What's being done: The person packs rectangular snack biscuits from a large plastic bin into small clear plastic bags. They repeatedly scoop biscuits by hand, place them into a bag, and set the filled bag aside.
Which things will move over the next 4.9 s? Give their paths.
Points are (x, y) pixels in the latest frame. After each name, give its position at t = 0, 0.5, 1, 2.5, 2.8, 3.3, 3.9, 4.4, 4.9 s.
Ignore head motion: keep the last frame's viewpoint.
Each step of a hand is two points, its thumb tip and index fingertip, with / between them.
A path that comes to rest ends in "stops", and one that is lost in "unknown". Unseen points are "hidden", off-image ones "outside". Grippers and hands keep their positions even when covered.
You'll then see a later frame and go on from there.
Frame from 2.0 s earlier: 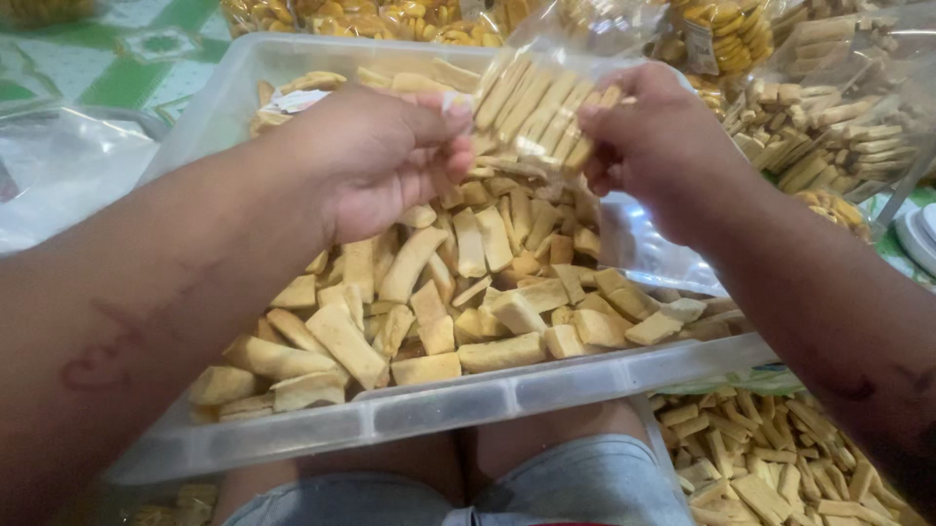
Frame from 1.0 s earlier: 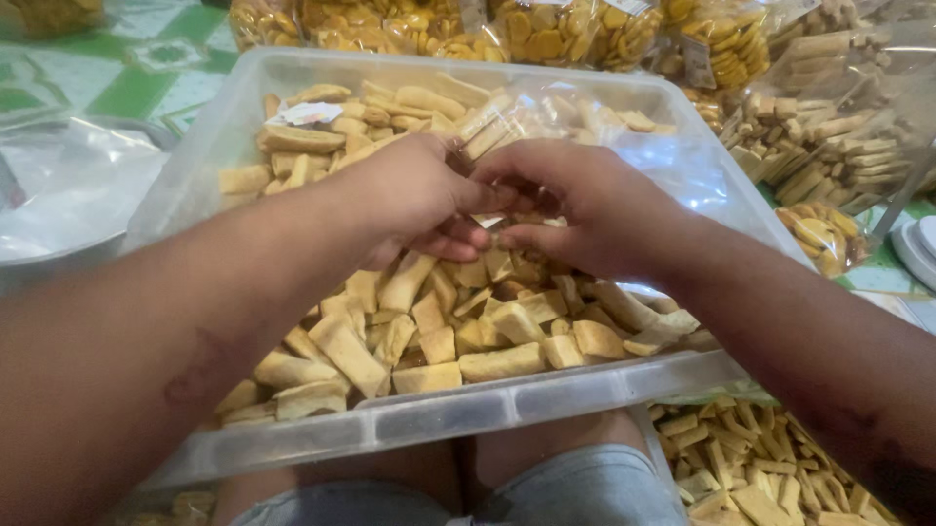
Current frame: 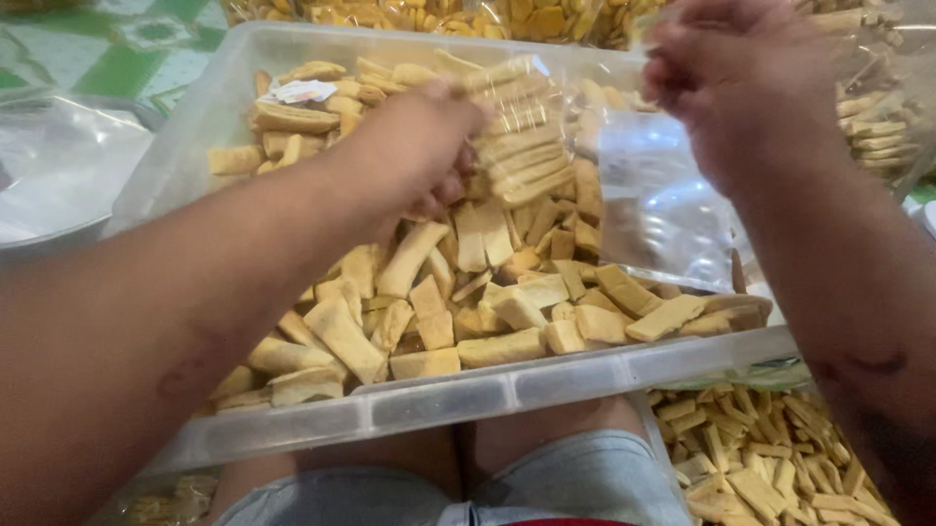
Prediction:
clear bag filled with a row of biscuits: (524, 129) (523, 100) (529, 116) hidden hidden hidden hidden hidden hidden
small white paper label: (643, 35) (627, 92) (567, 119) hidden hidden hidden hidden hidden hidden
small clear plastic bag: hidden hidden hidden (666, 192) (657, 175) (549, 113) (627, 66) (540, 25) (493, 93)
left hand: (483, 113)/(483, 131) (468, 72)/(466, 94) (479, 86)/(471, 110) (333, 175)/(334, 113) (324, 165)/(324, 104) (569, 62)/(548, 62) (530, 81)/(535, 103) (511, 48)/(519, 59) outside/(504, 22)
right hand: (664, 40)/(672, 30) (650, 64)/(634, 72) (604, 106)/(614, 114) (659, 166)/(661, 90) (673, 109)/(676, 96) (561, 59)/(567, 77) outside/(607, 6) outside (488, 211)/(445, 53)

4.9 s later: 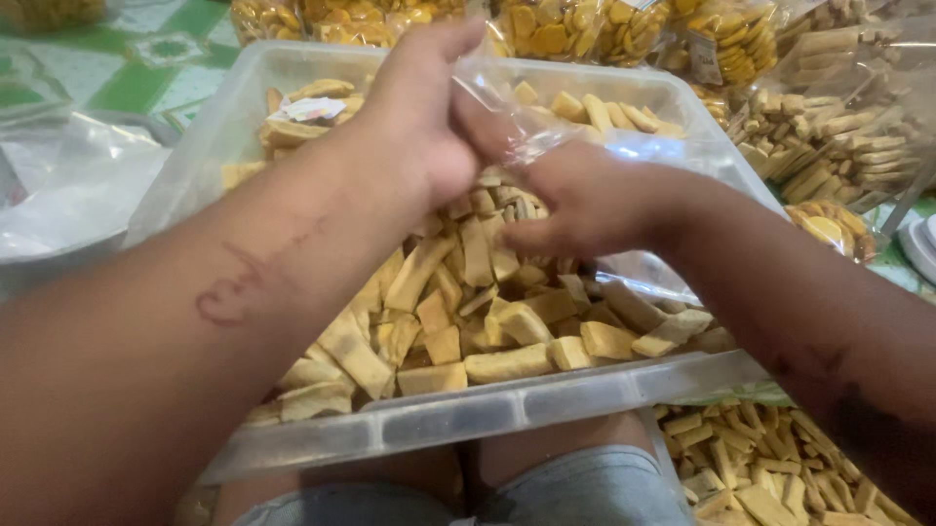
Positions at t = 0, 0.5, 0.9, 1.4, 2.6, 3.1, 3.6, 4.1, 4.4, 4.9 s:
small clear plastic bag: (497, 114) (503, 129) (505, 137) (501, 110) (494, 137) (477, 96) (495, 144) (425, 75) (430, 71) (443, 80)
left hand: (481, 12)/(507, 45) (496, 95)/(504, 119) (507, 69)/(509, 105) (514, 43)/(506, 90) (519, 77)/(521, 101) (451, 30)/(469, 57) (506, 118)/(513, 120) (368, 45)/(387, 36) (358, 13)/(399, 22) (366, 24)/(412, 31)
right hand: (492, 227)/(451, 77) (494, 247)/(481, 166) (487, 250)/(483, 209) (461, 236)/(492, 166) (461, 254)/(455, 176) (451, 256)/(418, 104) (467, 267)/(426, 161) (532, 112)/(532, 118) (484, 185)/(437, 147) (420, 249)/(394, 189)

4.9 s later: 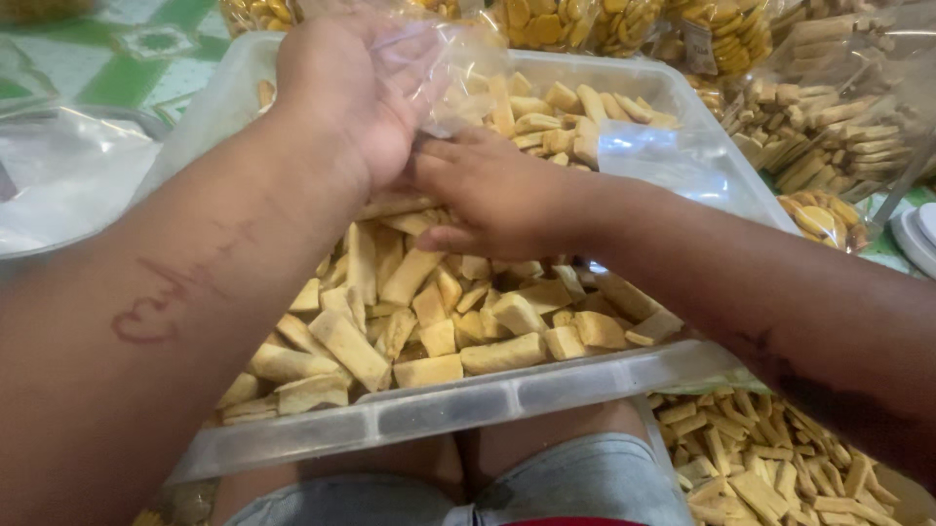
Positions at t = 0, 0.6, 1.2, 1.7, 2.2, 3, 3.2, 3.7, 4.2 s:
small stack of rectangular biscuits: hidden (522, 148) (516, 128) (525, 161) (521, 136) (511, 158) (501, 135) (515, 120) (553, 121)
left hand: (360, 13)/(406, 20) (355, 8)/(378, 6) (357, 10)/(399, 14) outside outside outside outside outside outside
right hand: (417, 241)/(390, 181) (533, 175)/(537, 133) (539, 141)/(532, 118) (540, 169)/(531, 134) (537, 113)/(511, 137) (514, 183)/(502, 150) (517, 150)/(508, 135) (538, 125)/(538, 121) (538, 120)/(526, 97)

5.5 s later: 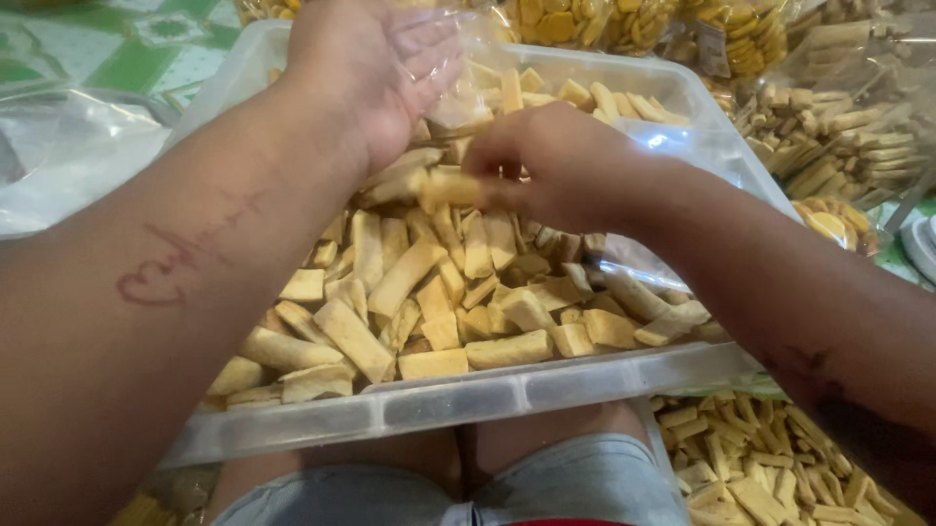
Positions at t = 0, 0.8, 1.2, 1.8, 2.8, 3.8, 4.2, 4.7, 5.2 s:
small clear plastic bag: (446, 61) (448, 62) (445, 62) (434, 66) (443, 97) (479, 146) (463, 159) (460, 160) (456, 163)
small stack of rectangular biscuits: (456, 188) (470, 222) (545, 185) (544, 216) (526, 62) (505, 87) (536, 141) (561, 121) (528, 152)
left hand: outside/(426, 11) (380, 5)/(431, 18) (380, 3)/(434, 13) (394, 20)/(434, 25) (406, 55)/(421, 52) (451, 103)/(468, 104) (433, 137)/(447, 134) stops
right hand: (482, 205)/(471, 183) (485, 244)/(488, 216) (554, 200)/(578, 190) (557, 213)/(541, 199) (531, 87)/(535, 99) (494, 110)/(508, 67) (536, 169)/(535, 142) (561, 114)/(559, 103) (541, 166)/(571, 193)

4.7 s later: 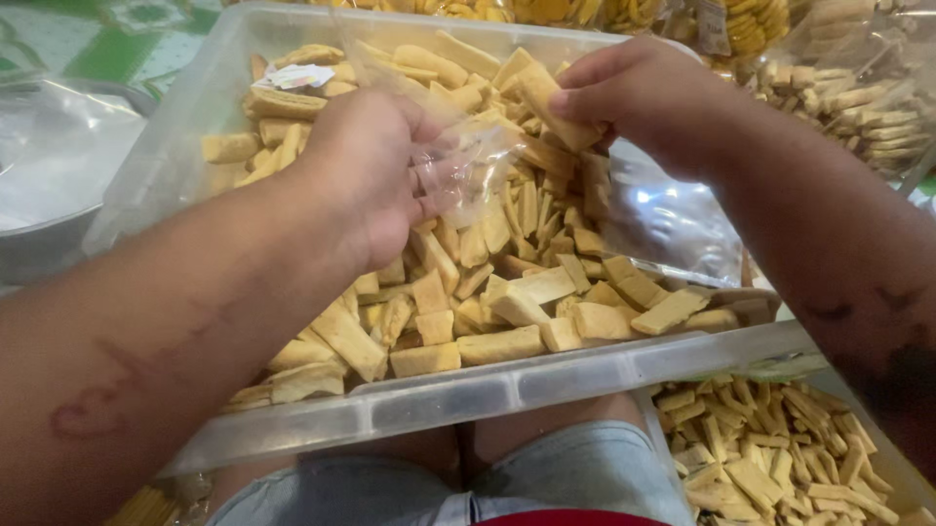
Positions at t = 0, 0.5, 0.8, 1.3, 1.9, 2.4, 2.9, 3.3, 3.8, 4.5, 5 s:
small clear plastic bag: (450, 149) (446, 152) (443, 143) (457, 172) (432, 166) (451, 164) (445, 169) (449, 166) (451, 141) (439, 107) (463, 131)
small stack of rectangular biscuits: (556, 108) (521, 141) (528, 162) (482, 131) (539, 176) (558, 114) (525, 156) (543, 176) (547, 210) (551, 141) (524, 141)
left hand: (431, 124)/(439, 123) (425, 121)/(442, 118) (414, 114)/(426, 111) (436, 143)/(430, 135) (412, 124)/(405, 107) (426, 137)/(423, 123) (423, 138)/(416, 124) (423, 138)/(419, 121) (401, 101)/(411, 98) (383, 78)/(408, 68) (466, 109)/(483, 116)
right hand: (556, 100)/(554, 89) (535, 155)/(566, 183) (529, 188)/(532, 148) (499, 173)/(457, 107) (544, 202)/(505, 164) (587, 133)/(536, 97) (548, 167)/(501, 150) (569, 184)/(505, 164) (562, 234)/(496, 180) (554, 169)/(514, 101) (513, 170)/(506, 119)

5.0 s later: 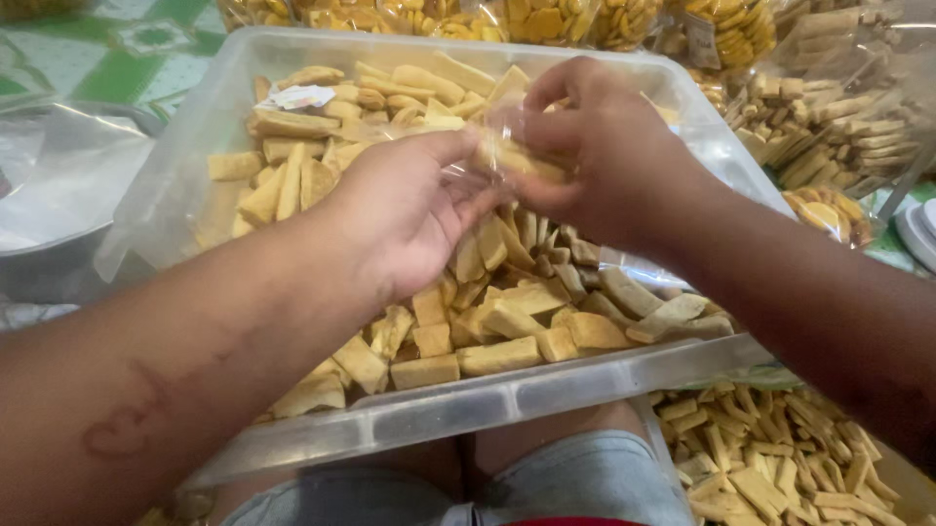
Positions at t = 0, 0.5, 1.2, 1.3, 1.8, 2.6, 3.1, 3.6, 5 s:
small clear plastic bag: (461, 149) (461, 138) (441, 95) (449, 89) (463, 81) (505, 81) (582, 96) (566, 125) (458, 72)
small stack of rectangular biscuits: (519, 158) (524, 169) (494, 150) (498, 123) (491, 87) (477, 81) (557, 106) (527, 146) (447, 100)
left hand: (463, 128)/(479, 134) (485, 110)/(513, 120) (467, 87)/(487, 99) (462, 65)/(486, 79) (508, 61)/(520, 65) (495, 58)/(505, 71) (490, 39)/(531, 85) (526, 86)/(546, 107) (452, 45)/(458, 60)
right hand: (509, 186)/(502, 137) (510, 194)/(509, 152) (496, 202)/(498, 110) (494, 187)/(533, 68) (504, 143)/(521, 28) (501, 154)/(507, 47) (640, 122)/(596, 50) (591, 151)/(555, 93) (531, 195)/(526, 178)

